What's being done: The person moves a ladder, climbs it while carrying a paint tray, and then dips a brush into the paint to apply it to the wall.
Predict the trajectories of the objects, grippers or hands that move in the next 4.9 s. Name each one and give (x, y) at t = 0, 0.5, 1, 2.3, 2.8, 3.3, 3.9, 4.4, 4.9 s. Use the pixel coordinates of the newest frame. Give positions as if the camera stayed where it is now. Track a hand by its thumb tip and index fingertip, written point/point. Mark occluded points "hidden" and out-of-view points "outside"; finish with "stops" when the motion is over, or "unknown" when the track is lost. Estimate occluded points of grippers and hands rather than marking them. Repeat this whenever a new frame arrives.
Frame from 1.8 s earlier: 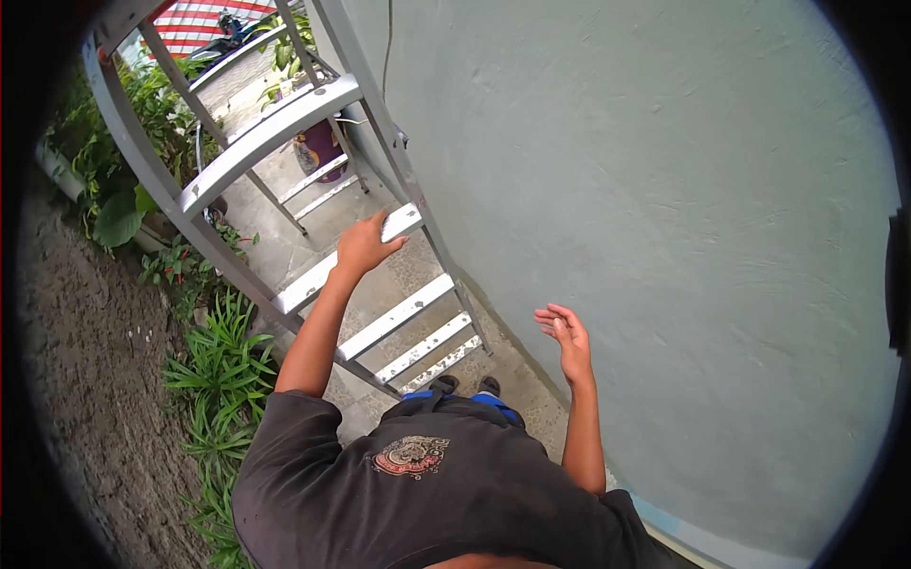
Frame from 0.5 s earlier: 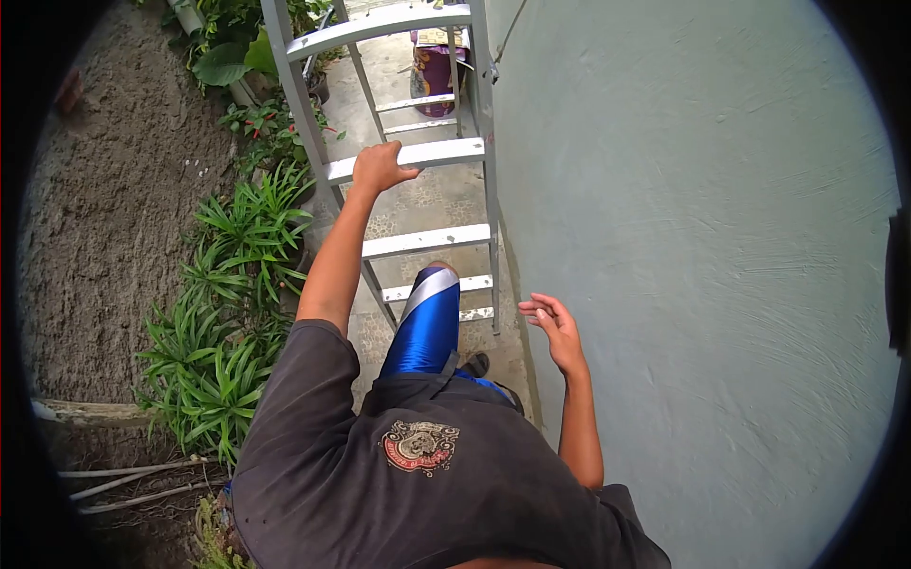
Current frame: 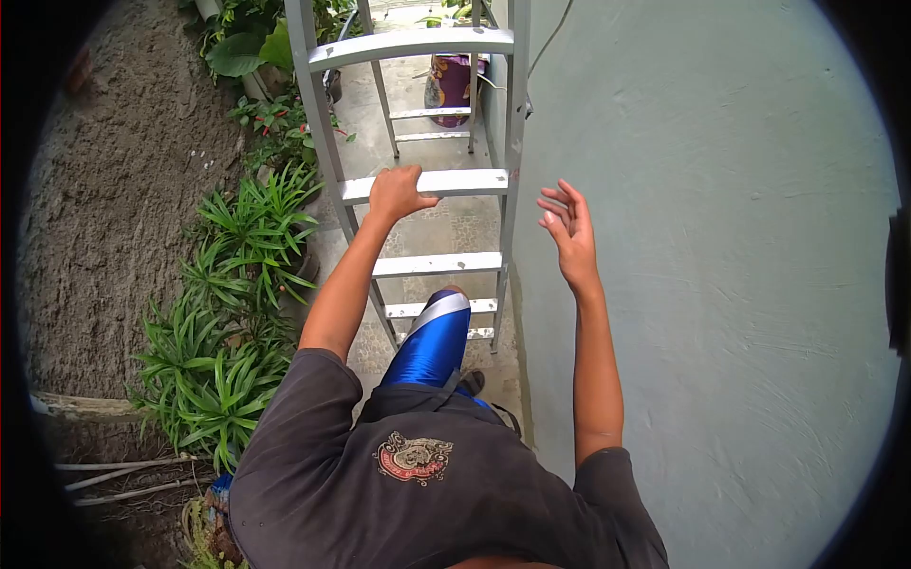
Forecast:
left hand: (434, 199)/(414, 181) (431, 198)/(416, 178) (423, 201)/(417, 180) (400, 121)/(403, 113) outside outside outside outside outside
right hand: (549, 213)/(558, 183) (510, 69)/(530, 56) (506, 73)/(519, 72) (500, 84)/(513, 67) (511, 80)/(510, 55) unknown

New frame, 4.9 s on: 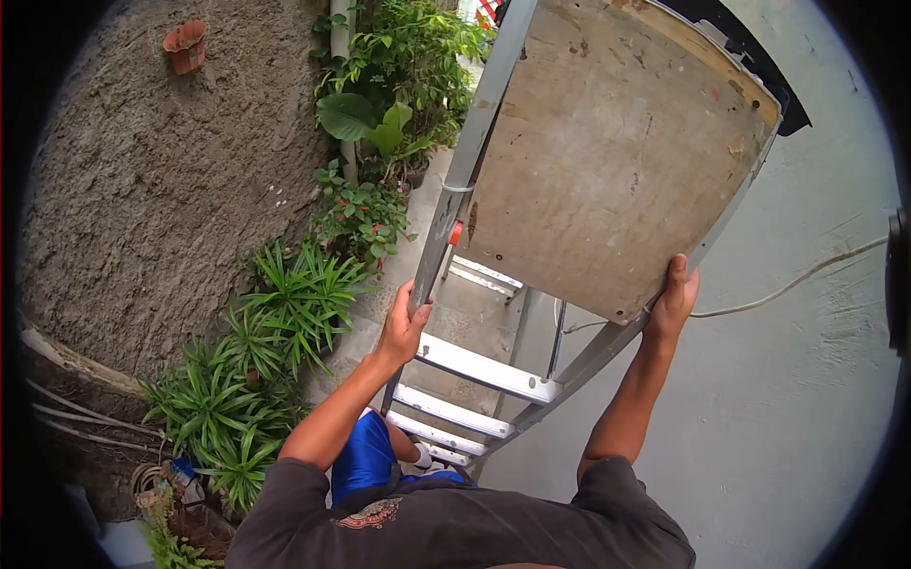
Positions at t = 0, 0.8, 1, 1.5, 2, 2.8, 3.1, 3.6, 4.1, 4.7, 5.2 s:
left hand: (431, 308)/(423, 283) (414, 283)/(426, 274) (405, 204)/(429, 200) (481, 112)/(480, 127) (475, 110)/(474, 127) (467, 117)/(467, 134) (476, 121)/(471, 135) (486, 112)/(477, 136) (491, 143)/(467, 151) (438, 64)/(469, 97) (509, 54)/(502, 56)
right hand: (682, 254)/(672, 235) (674, 263)/(664, 243) (670, 271)/(659, 250) (704, 230)/(678, 212) (712, 201)/(684, 195) (717, 197)/(686, 191) (722, 206)/(688, 202) (703, 232)/(677, 239) (685, 257)/(655, 263) (701, 222)/(675, 235) (685, 227)/(666, 236)

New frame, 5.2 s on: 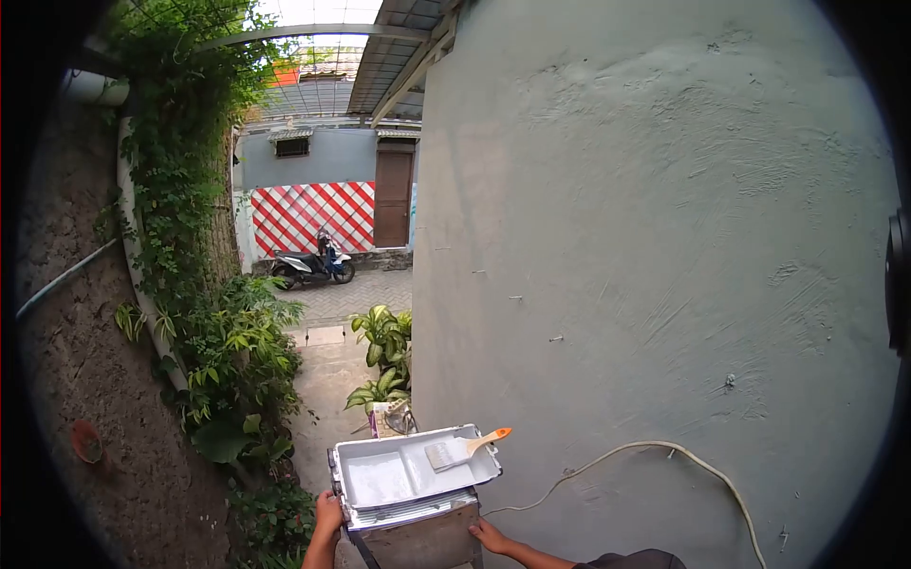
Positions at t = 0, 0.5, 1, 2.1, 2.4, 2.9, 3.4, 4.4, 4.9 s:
right hand: (466, 525)/(465, 516) (483, 503)/(472, 503) (473, 484)/(459, 485) (476, 486)/(463, 487) (490, 486)/(479, 489) (500, 498)/(488, 501) (486, 492)/(476, 499) (474, 499)/(469, 502) (469, 499)/(465, 500)

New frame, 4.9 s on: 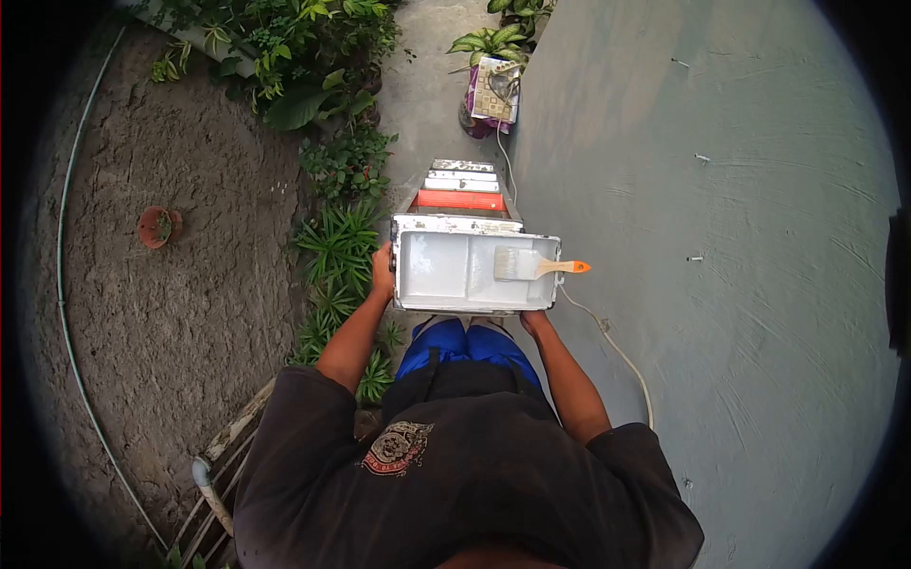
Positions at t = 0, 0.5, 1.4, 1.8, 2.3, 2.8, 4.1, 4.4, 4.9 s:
white and black paint tray: (474, 270) (474, 270) (474, 270) (476, 264) (509, 250) (526, 254) (561, 309) (559, 311) (557, 264)
paintbrush with orange-tipped handle: (538, 265) (538, 265) (538, 265) (538, 265) (538, 265) (538, 265) (555, 245) (555, 244) (636, 275)
left hand: (397, 250)/(403, 247) (400, 247)/(402, 242) (369, 240)/(372, 220) (421, 218)/(431, 194) (413, 183)/(424, 167) (427, 201)/(466, 209) (437, 242)/(538, 230) (432, 249)/(536, 236) (439, 204)/(523, 215)
right hand: (517, 287)/(515, 278) (514, 290)/(519, 277) (560, 275)/(551, 264) (547, 263)/(535, 259) (608, 281)/(588, 267) (647, 314)/(623, 293) (540, 336)/(570, 341) (538, 325)/(567, 331) (676, 329)/(660, 330)

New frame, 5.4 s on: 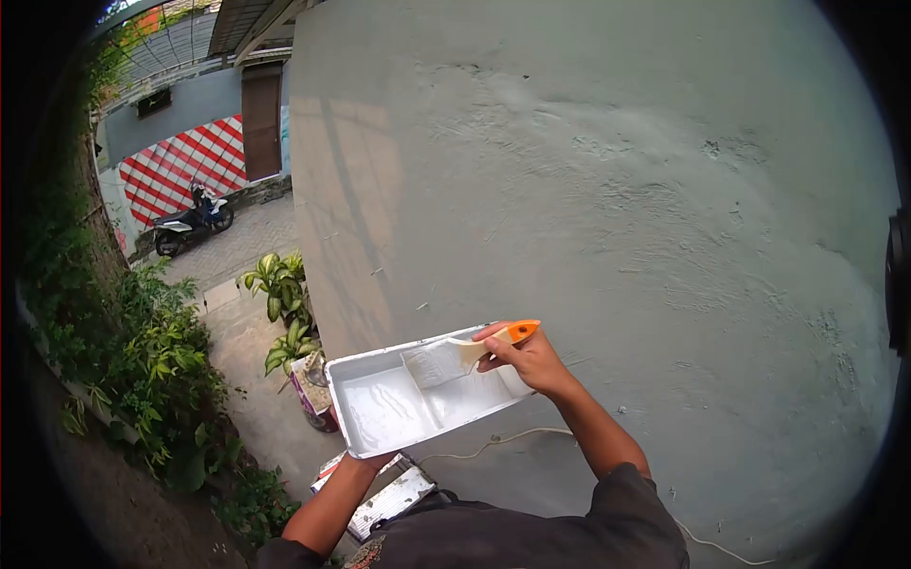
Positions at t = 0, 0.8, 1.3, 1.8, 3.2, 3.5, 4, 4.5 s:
white and black paint tray: (424, 390) (472, 345) (456, 339) (441, 333) (430, 334) (420, 333) (423, 339) (423, 343)
paintbrush with orange-tipped handle: (467, 351) outside (569, 14) hidden outside outside outside outside
left hand: (352, 394)/(387, 379) (358, 352)/(420, 333) unknown

